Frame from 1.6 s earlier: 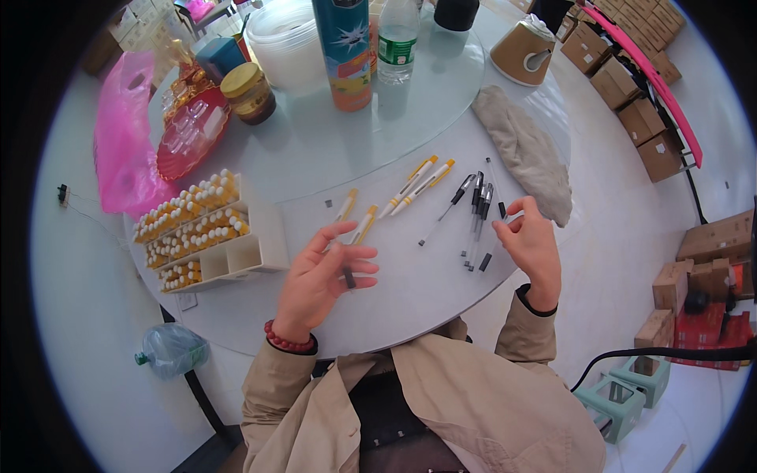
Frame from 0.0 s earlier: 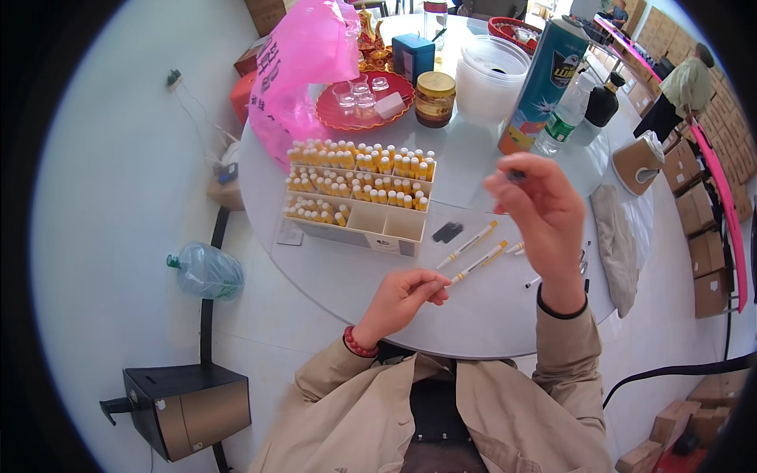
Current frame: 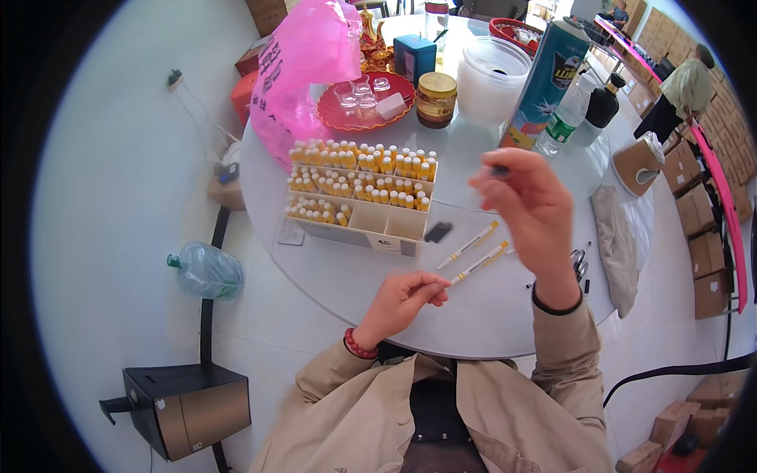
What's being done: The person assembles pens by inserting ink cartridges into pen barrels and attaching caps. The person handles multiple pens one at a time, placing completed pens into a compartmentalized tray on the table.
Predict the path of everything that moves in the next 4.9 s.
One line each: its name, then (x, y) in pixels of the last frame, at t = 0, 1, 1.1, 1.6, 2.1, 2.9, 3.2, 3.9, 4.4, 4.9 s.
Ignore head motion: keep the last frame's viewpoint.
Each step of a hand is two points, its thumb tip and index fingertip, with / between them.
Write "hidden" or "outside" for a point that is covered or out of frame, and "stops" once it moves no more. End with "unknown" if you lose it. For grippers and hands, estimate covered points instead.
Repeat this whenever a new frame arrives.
yellow and white pen (barrel): (468, 244) (468, 244) (468, 244) (468, 244) (468, 244) (477, 239) (477, 245) (490, 240) (485, 246) (486, 233)
yellow and white pen: (479, 263) (479, 263) (479, 263) (479, 263) (479, 263) (493, 244) (486, 244) (511, 246) (519, 249) (502, 260)
left hand: (439, 284)/(449, 284) (442, 303)/(445, 293) (438, 301)/(442, 291) (415, 281)/(418, 270) (458, 278)/(465, 256) (461, 269)/(463, 238) (466, 269)/(459, 254) (489, 263)/(491, 267) (486, 263)/(496, 258) (476, 263)/(480, 251)
right hand: (482, 189)/(483, 163) (363, 203)/(355, 193) (366, 200)/(357, 189) (471, 219)/(471, 206) (590, 271)/(598, 264) (505, 235)/(506, 232) (508, 231)/(511, 228) (499, 236)/(491, 225) (496, 234)/(493, 227) (492, 245)/(496, 226)

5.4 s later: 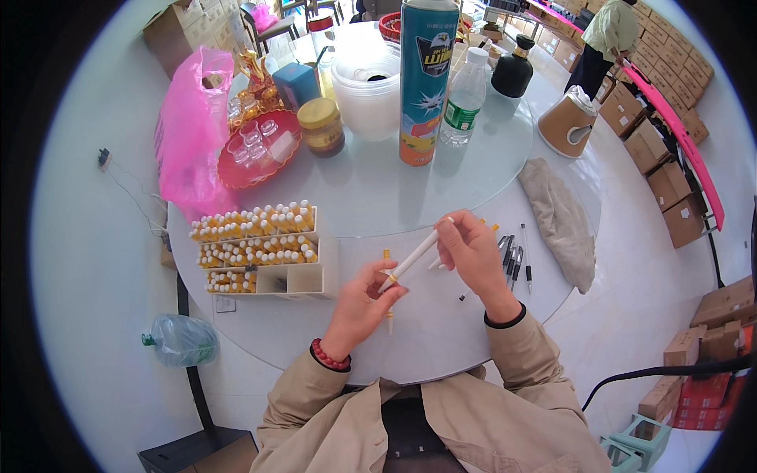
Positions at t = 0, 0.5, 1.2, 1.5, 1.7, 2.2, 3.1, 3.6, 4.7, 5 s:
left hand: (401, 287)/(398, 270) (389, 277)/(390, 282) (390, 280)/(389, 266) (391, 278)/(390, 260) (393, 282)/(387, 257) (393, 282)/(388, 264) (393, 282)/(392, 264) (396, 284)/(390, 264) (399, 285)/(397, 269) (401, 290)/(399, 275)
right hand: (436, 224)/(435, 232) (419, 244)/(426, 245) (420, 244)/(426, 245) (422, 242)/(426, 243) (422, 242)/(427, 243) (422, 243)/(427, 241) (416, 249)/(420, 249) (416, 254)/(415, 251) (417, 255)/(411, 233) (417, 253)/(414, 235)

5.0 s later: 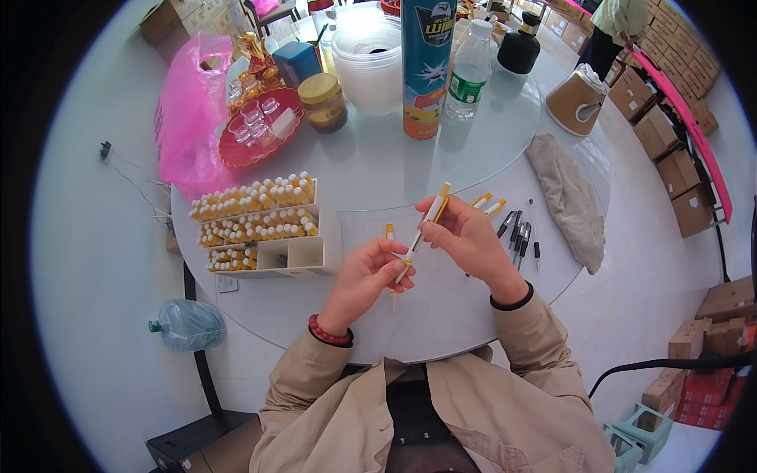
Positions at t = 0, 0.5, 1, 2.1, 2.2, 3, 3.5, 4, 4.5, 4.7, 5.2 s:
yellow and white pen (barrel): (423, 227) (420, 230) (415, 228) (466, 193) (469, 195) (421, 241) stops
yellow and white pen: (390, 233) (390, 233) (390, 233) (390, 233) (390, 233) (388, 255) (384, 257) (396, 260) (398, 255) (415, 253) (411, 256)
white pen tip with ink refill: hidden hidden hidden (400, 263) (393, 266) hidden hidden hidden (442, 278) stops
small blue plastic pen part: hidden hidden hidden hidden hidden (409, 319) (413, 294) (417, 268) stops
left hand: (406, 265)/(403, 250) (400, 258)/(411, 264) (404, 254)/(408, 259) (406, 267)/(406, 268) (403, 268)/(398, 262) (397, 267)/(381, 255) (391, 266)/(379, 246) (392, 258)/(383, 221) (390, 260)/(398, 227) (398, 265)/(412, 243) (403, 264)/(415, 262)
right hand: (422, 227)/(418, 209) (422, 227)/(416, 205) (423, 228)/(417, 204) (457, 198)/(469, 168) (457, 204)/(471, 172) (419, 325)/(417, 313) (419, 304)/(419, 301) (420, 267)/(417, 262) (434, 224)/(429, 214) (430, 224)/(423, 221) (431, 220)/(422, 217)

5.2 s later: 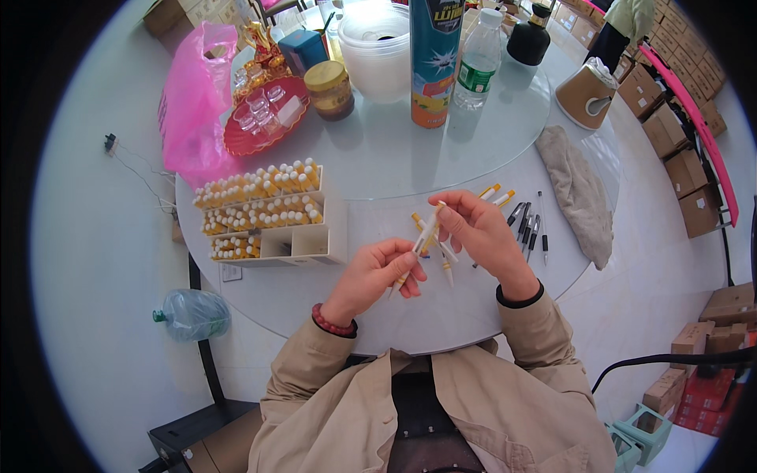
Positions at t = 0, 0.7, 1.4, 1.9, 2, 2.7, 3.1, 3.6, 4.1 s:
yellow and white pen (barrel): (421, 223) (429, 235) (394, 230) (395, 244) (395, 243) (373, 231) (368, 229) (367, 225) (360, 223)
yellow and white pen: (418, 246) (392, 242) (389, 267) stops
white pen tip with ink refill: (447, 267) (447, 267) (447, 267) (447, 267) (447, 267) (447, 267) (441, 250) (435, 228) (441, 233)
small blue plastic pen part: (424, 258) (424, 258) (424, 258) (416, 250) (415, 248) (405, 239) (403, 233) (393, 231) (393, 227)
left hand: (410, 253)/(421, 252) (395, 253)/(382, 216) (394, 240)/(401, 222) (391, 244)/(402, 227) (391, 245)/(401, 228) (400, 244)/(402, 237) (395, 240)/(397, 231) (383, 232)/(392, 224) (384, 232)/(389, 221)
right hand: (439, 209)/(430, 207) (445, 253)/(450, 241) (429, 250)/(428, 239) (426, 254)/(425, 252) (428, 246)/(425, 241) (434, 248)/(440, 236) (449, 262)/(458, 251) (445, 240)/(442, 234) (451, 242)/(449, 235)

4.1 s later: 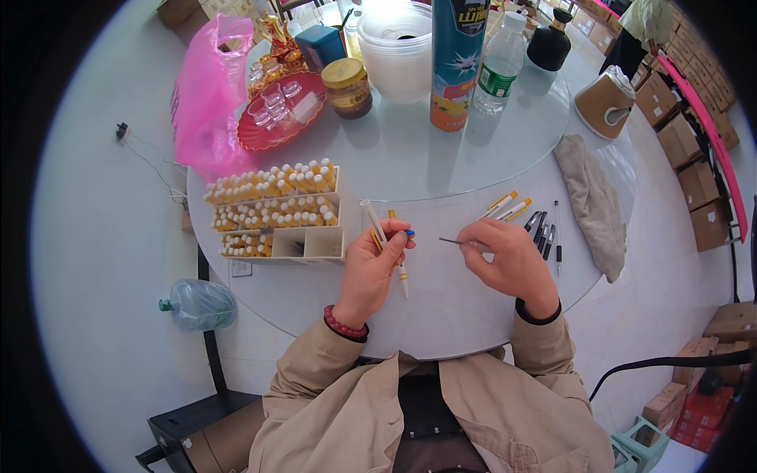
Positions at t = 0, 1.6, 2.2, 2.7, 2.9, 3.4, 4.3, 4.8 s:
yellow and white pen (barrel): (375, 226) (376, 240) (378, 243) (386, 229) (399, 241) (412, 242) (413, 229) (414, 234)
white pen tip with ink refill: (459, 242) (466, 247) (465, 250) (468, 235) (475, 229) (476, 219) (486, 210) (492, 210)
small blue plastic pen part: (409, 233) (414, 241) (420, 243) (430, 224) (445, 210) stops
left hand: (399, 235)/(404, 225) (408, 247)/(408, 237) (410, 249)/(410, 239) (402, 239)/(409, 210) (386, 228)/(421, 219) (404, 242)/(417, 229) (404, 235)/(403, 227) (409, 240)/(407, 229)
right hand: (467, 249)/(465, 242) (469, 254)/(468, 248) (470, 254)/(467, 250) (470, 241)/(470, 233) (475, 234)/(473, 227) (482, 226)/(478, 218) (495, 218)/(491, 208) (502, 218)/(497, 208)

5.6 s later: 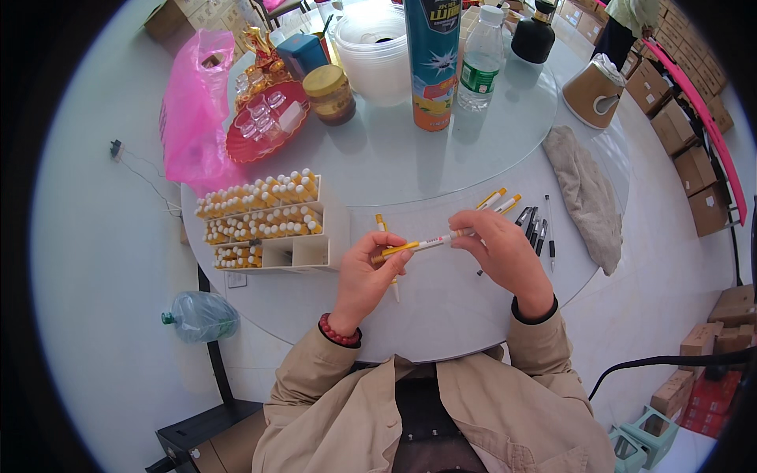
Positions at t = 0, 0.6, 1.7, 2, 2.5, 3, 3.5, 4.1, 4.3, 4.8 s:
left hand: (406, 253)/(401, 243) (401, 251)/(400, 243) (395, 247)/(396, 234) stops

